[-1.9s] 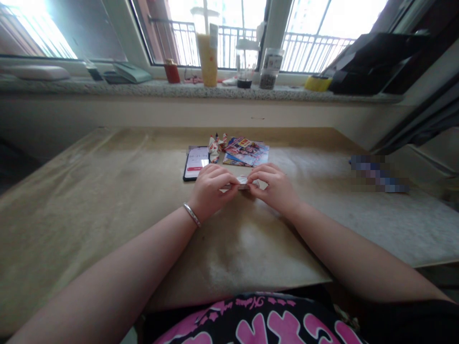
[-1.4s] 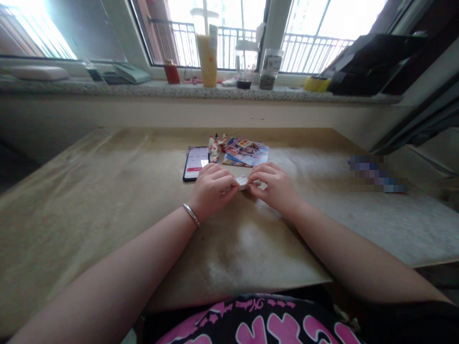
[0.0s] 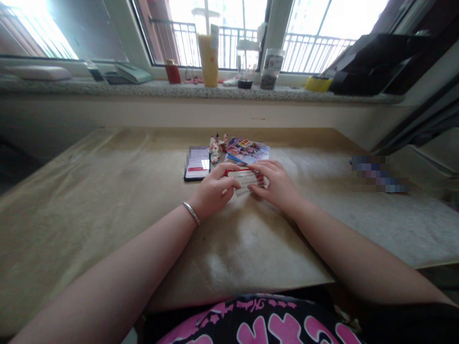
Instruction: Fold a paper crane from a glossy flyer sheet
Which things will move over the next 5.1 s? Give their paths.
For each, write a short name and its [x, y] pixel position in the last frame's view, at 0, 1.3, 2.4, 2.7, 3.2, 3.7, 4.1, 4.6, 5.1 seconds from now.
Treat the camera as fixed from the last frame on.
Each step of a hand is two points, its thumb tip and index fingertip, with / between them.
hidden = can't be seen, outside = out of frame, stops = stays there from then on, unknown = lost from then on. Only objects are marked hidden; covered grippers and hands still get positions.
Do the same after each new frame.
left hand: [230, 186]/[240, 190] [228, 182]/[235, 181] [239, 199]/[246, 192] [244, 200]/[246, 196] [254, 214]/[251, 197] [248, 216]/[252, 193] [245, 210]/[245, 184] [244, 207]/[244, 177] [245, 209]/[241, 166]
right hand: [251, 185]/[247, 168] [257, 185]/[248, 180] [259, 190]/[248, 177] [269, 180]/[250, 176] [258, 186]/[246, 178] [257, 186]/[248, 180] [260, 190]/[248, 181] [254, 185]/[245, 183] [255, 184]/[251, 186]

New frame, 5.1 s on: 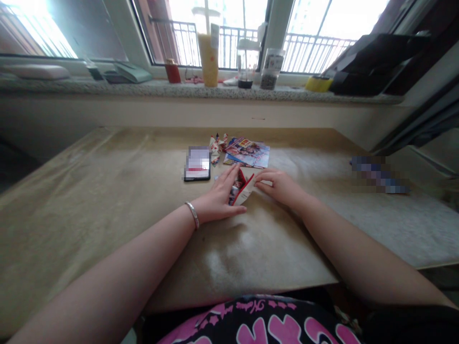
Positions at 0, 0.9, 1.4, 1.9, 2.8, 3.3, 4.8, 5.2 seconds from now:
creased glossy flyer sheet: [242, 187] [237, 180] [237, 180] [238, 180] [240, 178] [244, 181] [248, 173] [250, 183]
left hand: [245, 209]/[241, 166] [241, 185]/[241, 154] [248, 195]/[238, 153] [243, 193]/[241, 157] [246, 183]/[243, 168] [247, 183]/[247, 181] [238, 177]/[235, 179] [241, 181]/[240, 186]
right hand: [255, 184]/[251, 186] [250, 185]/[248, 187] [250, 183]/[249, 183] [248, 184]/[249, 180] [255, 182]/[252, 183] [249, 187]/[245, 177] [259, 175]/[254, 173] [254, 179]/[250, 179]

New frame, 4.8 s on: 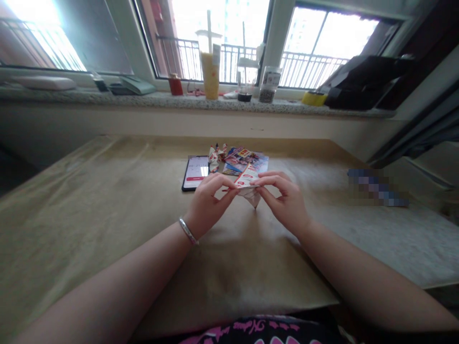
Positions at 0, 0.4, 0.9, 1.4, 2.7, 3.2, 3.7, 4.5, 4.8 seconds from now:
creased glossy flyer sheet: [248, 185] [250, 195] [246, 196] [246, 199] [244, 191] [244, 178] [243, 183] [243, 188] [241, 188]
left hand: [238, 189]/[234, 192] [241, 194]/[240, 198] [241, 195]/[238, 202] [239, 196]/[235, 203] [243, 200]/[236, 201] [232, 190]/[237, 192] [230, 193]/[240, 197] [236, 199]/[241, 179] [235, 202]/[237, 196]
right hand: [259, 188]/[254, 186] [254, 192]/[250, 191] [252, 194]/[247, 193] [251, 193]/[248, 195] [252, 192]/[249, 194] [255, 192]/[251, 193] [254, 191]/[252, 192] [253, 196]/[251, 197] [251, 205]/[248, 204]

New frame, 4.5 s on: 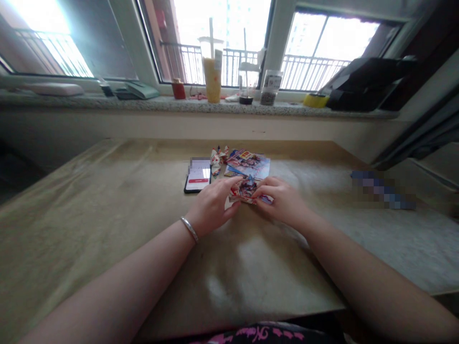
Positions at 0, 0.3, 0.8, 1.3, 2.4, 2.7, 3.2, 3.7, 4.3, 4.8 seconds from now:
left hand: [238, 201]/[243, 182] [237, 205]/[239, 198] [239, 214]/[242, 205] [245, 214]/[243, 212] [239, 220]/[244, 225] [239, 218]/[247, 222] [242, 224]/[251, 227] [245, 221]/[252, 226] [243, 220]/[252, 215] [243, 219]/[253, 214]
right hand: [255, 199]/[253, 199] [253, 207]/[250, 206] [251, 212]/[246, 203] [260, 205]/[257, 206] [252, 208]/[249, 210] [251, 205]/[247, 207] [252, 204]/[248, 206] [255, 198]/[253, 197] [253, 192]/[252, 188] [256, 187]/[254, 175]

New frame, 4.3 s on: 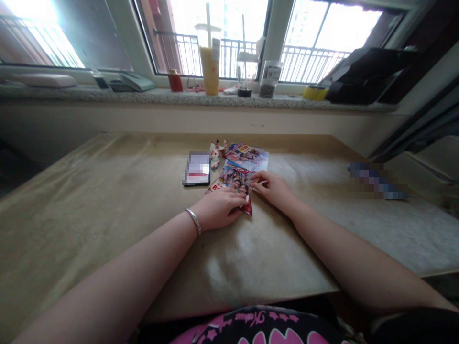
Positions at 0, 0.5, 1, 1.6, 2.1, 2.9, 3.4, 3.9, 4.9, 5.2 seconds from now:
left hand: [241, 211]/[250, 207] [242, 211]/[251, 206] [242, 211]/[252, 205] [243, 212]/[251, 206] [242, 209]/[246, 203] [244, 210]/[243, 166] [242, 195]/[234, 156] [242, 193]/[241, 174] [240, 186]/[239, 186] [240, 186]/[240, 188]
right hand: [251, 185]/[250, 181] [254, 180]/[252, 168] [251, 181]/[257, 186] [248, 188]/[254, 190] [249, 187]/[252, 191] [249, 189]/[248, 191] [249, 190]/[246, 183] [247, 189]/[246, 186] stops

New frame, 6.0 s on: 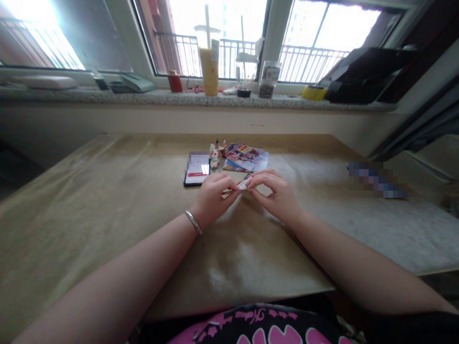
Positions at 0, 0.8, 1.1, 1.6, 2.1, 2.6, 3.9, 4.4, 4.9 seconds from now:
left hand: [241, 190]/[236, 194] [239, 193]/[236, 198] [239, 190]/[234, 197] [238, 191]/[233, 197] [237, 189]/[235, 189] [227, 179]/[231, 178] [236, 188]/[243, 182] [233, 186]/[235, 187] [239, 196]/[237, 201]
right hand: [250, 189]/[248, 190] [249, 193]/[247, 194] [251, 191]/[248, 193] [254, 188]/[251, 190] [255, 183]/[253, 185] [254, 188]/[253, 190] [255, 186]/[250, 176] [254, 194]/[251, 196] [252, 201]/[250, 201]

